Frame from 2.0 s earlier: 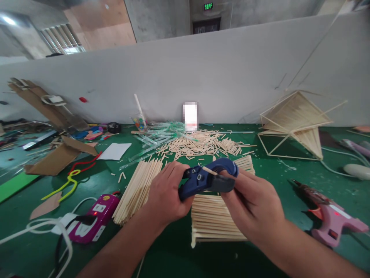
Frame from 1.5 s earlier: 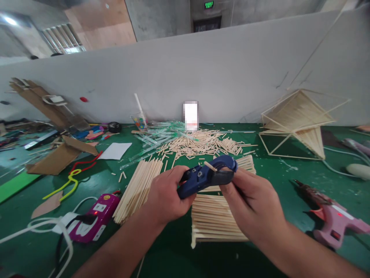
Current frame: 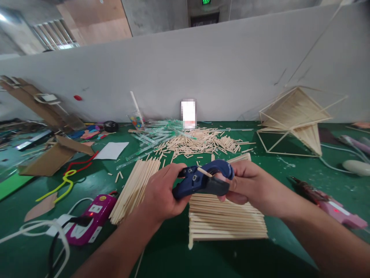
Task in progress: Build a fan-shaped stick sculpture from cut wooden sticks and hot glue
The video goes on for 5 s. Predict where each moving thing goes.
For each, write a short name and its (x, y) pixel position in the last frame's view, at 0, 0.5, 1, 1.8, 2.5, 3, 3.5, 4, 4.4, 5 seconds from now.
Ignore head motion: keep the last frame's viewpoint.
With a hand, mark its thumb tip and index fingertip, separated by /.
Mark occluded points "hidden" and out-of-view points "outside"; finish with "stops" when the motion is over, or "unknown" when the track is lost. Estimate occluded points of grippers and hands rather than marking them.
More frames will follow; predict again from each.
blue cutting pliers: (202, 179) (202, 177) (197, 170) (204, 189) (201, 175) (198, 172) (198, 171) (198, 166) (185, 162) (201, 152)
thin wooden stick: (206, 173) (206, 170) (202, 161) (209, 184) (205, 167) (202, 164) (202, 163) (203, 161) (212, 163) (242, 181)
left hand: (188, 188)/(189, 170) (188, 190)/(190, 176) (186, 184)/(188, 170) (191, 193)/(192, 176) (188, 187)/(190, 173) (186, 185)/(187, 172) (187, 186)/(188, 172) (188, 182)/(193, 161) (180, 172)/(178, 148) (197, 152)/(195, 144)
right hand: (217, 177)/(223, 202) (219, 175)/(225, 199) (211, 167)/(215, 187) (220, 188)/(231, 208) (216, 172)/(224, 196) (212, 172)/(220, 188) (213, 170)/(220, 191) (213, 169)/(216, 185) (219, 168)/(230, 184) (213, 173)/(222, 185)

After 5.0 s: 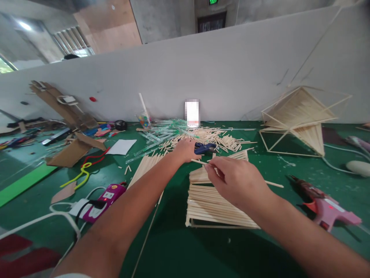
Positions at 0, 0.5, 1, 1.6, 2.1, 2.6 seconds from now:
left hand: (198, 149)/(197, 142) (197, 145)/(199, 140) (197, 172)/(196, 169) (195, 172)/(186, 175) (196, 170)/(186, 176) (189, 170)/(191, 174)
right hand: (209, 166)/(217, 177) (209, 164)/(213, 170) (206, 167)/(211, 175) (202, 171)/(210, 179) stops

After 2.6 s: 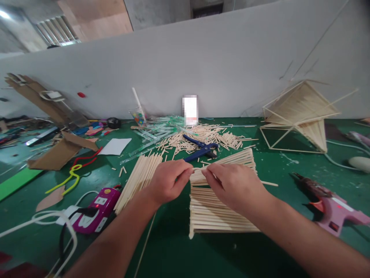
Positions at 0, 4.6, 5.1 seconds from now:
thin wooden stick: (234, 176) (227, 184) (226, 186)
left hand: (191, 172)/(193, 176) (195, 181)/(198, 180) (188, 174)/(189, 185)

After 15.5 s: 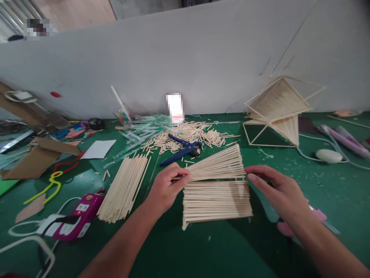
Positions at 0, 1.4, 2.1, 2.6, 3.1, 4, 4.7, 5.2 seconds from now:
left hand: (190, 176)/(192, 178) (180, 180)/(182, 180) (182, 179)/(184, 180) (185, 176)/(183, 186) (185, 175)/(181, 185) stops
right hand: (250, 175)/(246, 171) (244, 174)/(242, 175) (245, 175)/(244, 175) (246, 175)/(243, 175) (248, 180)/(249, 170) (216, 214)/(208, 187) (247, 176)/(246, 178) (246, 175)/(245, 177)

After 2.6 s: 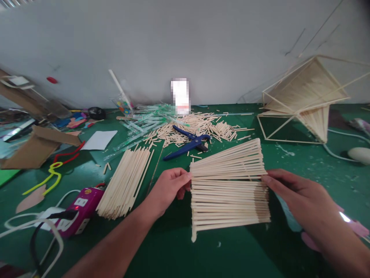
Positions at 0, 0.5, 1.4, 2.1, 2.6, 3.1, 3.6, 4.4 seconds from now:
right hand: (265, 176)/(260, 174) (272, 182)/(272, 170) (229, 220)/(220, 188) (266, 177)/(264, 178) (266, 175)/(262, 177) (266, 175)/(261, 177) (265, 174)/(261, 177) (269, 174)/(267, 175)

